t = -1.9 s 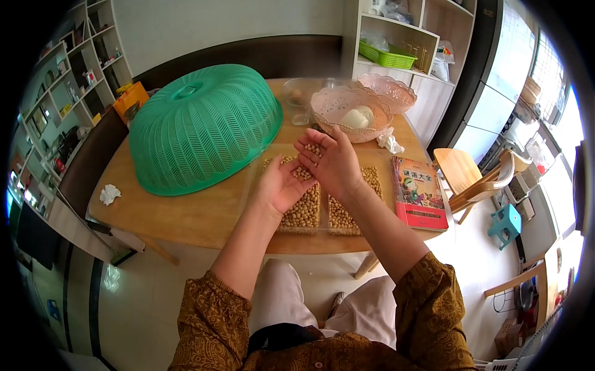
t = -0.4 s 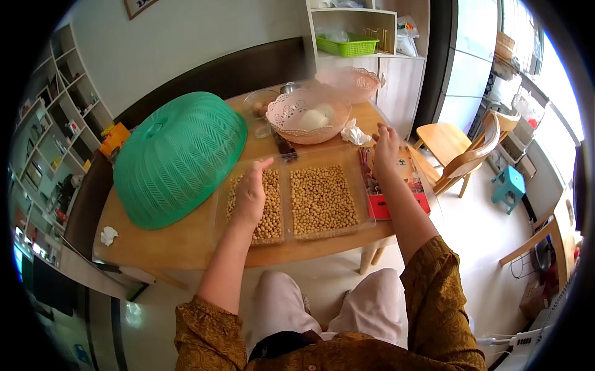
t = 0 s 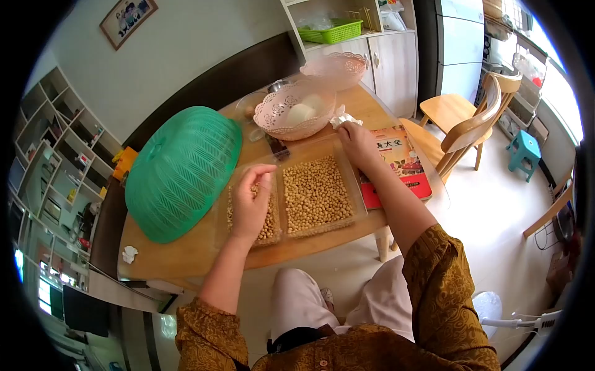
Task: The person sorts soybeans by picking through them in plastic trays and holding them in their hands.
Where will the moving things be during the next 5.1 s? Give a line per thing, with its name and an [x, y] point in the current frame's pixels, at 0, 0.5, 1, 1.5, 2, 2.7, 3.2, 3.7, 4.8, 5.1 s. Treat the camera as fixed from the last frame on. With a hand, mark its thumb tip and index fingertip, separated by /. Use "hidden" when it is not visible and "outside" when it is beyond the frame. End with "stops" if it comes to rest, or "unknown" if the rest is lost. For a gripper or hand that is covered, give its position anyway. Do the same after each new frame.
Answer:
handful of soybeans: hidden [310, 181] [258, 176] [241, 186] [308, 190] [237, 185] [235, 188] hidden [232, 188] [232, 188]
left hand: [270, 176]/[272, 171] [322, 184]/[313, 169] [263, 157]/[269, 161] [230, 171]/[241, 171] [314, 198]/[311, 184] [236, 167]/[243, 167] [229, 172]/[236, 170] [274, 176]/[267, 161] [231, 173]/[235, 173] [229, 175]/[234, 170]

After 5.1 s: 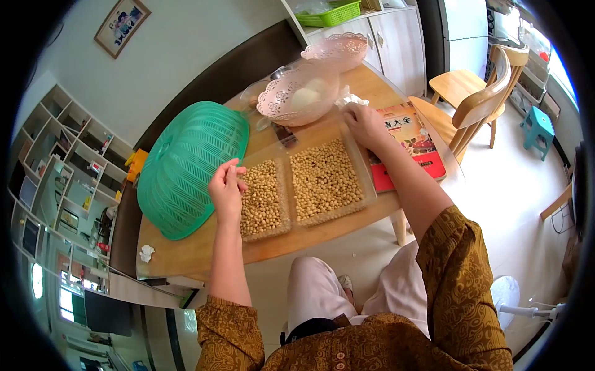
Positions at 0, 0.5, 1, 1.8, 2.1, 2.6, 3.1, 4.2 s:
handful of soybeans: [238, 180] [281, 181] [333, 183] [233, 184] [228, 185] [235, 186] [318, 194] [235, 182]
left hand: [234, 167]/[239, 161] [289, 165]/[282, 149] [342, 186]/[342, 174] [227, 170]/[232, 165] [222, 171]/[227, 165] [230, 171]/[235, 172] [327, 203]/[321, 183] [229, 166]/[235, 164]

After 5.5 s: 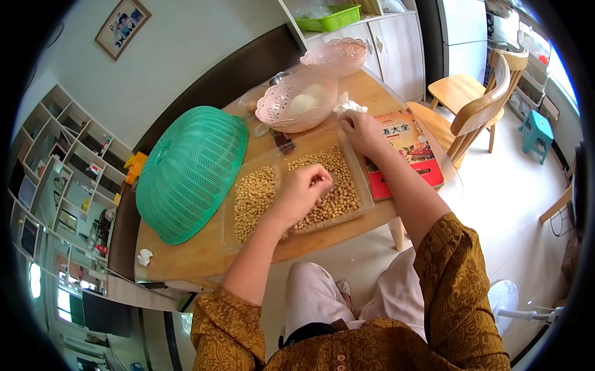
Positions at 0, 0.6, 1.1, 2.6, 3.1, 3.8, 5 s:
handful of soybeans: [321, 184] [233, 188] hidden [230, 195] [239, 197] [324, 201] [228, 196]
left hand: [331, 186]/[328, 184] [230, 175]/[234, 173] [248, 180]/[244, 171] [226, 182]/[232, 181] [234, 185]/[236, 180] [334, 211]/[333, 197] [223, 182]/[228, 177]

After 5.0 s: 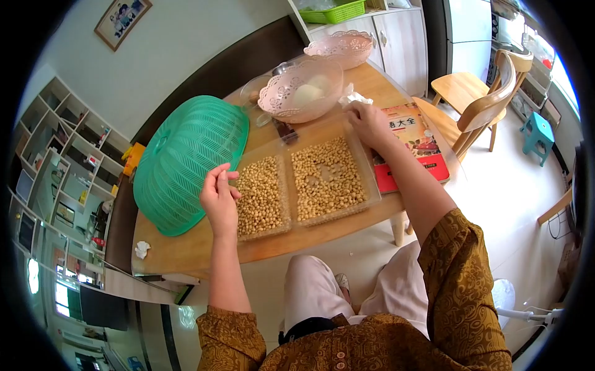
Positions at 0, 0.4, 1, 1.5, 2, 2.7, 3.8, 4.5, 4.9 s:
handful of soybeans: [230, 186] [267, 184] [331, 181] [228, 182] [223, 184] [313, 197] [220, 186] hidden hidden
left hand: [224, 172]/[230, 167] [296, 177]/[294, 163] [338, 181]/[343, 181] [225, 171]/[229, 168] [214, 175]/[222, 168] [322, 203]/[326, 183] [216, 171]/[218, 169] [302, 164]/[303, 152] [321, 164]/[324, 144]

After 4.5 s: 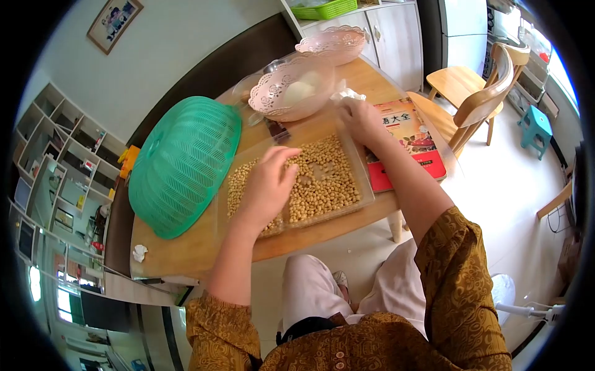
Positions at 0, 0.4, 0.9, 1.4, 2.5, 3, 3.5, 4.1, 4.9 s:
handful of soybeans: hidden hidden hidden hidden hidden hidden [329, 190] [238, 171] [208, 189]
left hand: [292, 164]/[293, 153] [313, 163]/[316, 142] [318, 155]/[327, 137] [314, 152]/[327, 132] [312, 184]/[323, 173] [322, 177]/[329, 171] [341, 197]/[340, 179] [235, 147]/[245, 146] [192, 173]/[206, 171]

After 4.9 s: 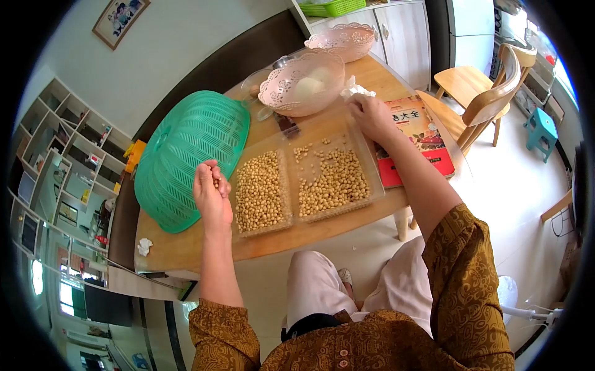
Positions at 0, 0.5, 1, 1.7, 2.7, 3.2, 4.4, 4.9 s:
handful of soybeans: [217, 182] [214, 180] [231, 182] [346, 181] [214, 178] [214, 180] [332, 190] [260, 160]
left hand: [201, 165]/[215, 164] [198, 166]/[212, 166] [227, 166]/[235, 173] [360, 190]/[354, 180] [198, 164]/[207, 165] [196, 163]/[205, 167] [345, 197]/[332, 186] [256, 132]/[263, 138]

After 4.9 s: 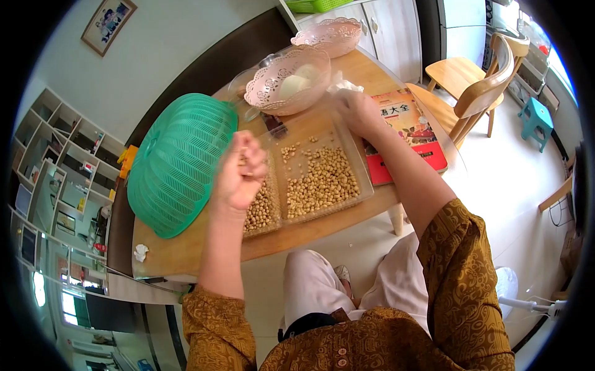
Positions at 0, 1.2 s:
handful of soybeans: [244, 162] [203, 193]
left hand: [239, 134]/[246, 141] [183, 172]/[189, 172]

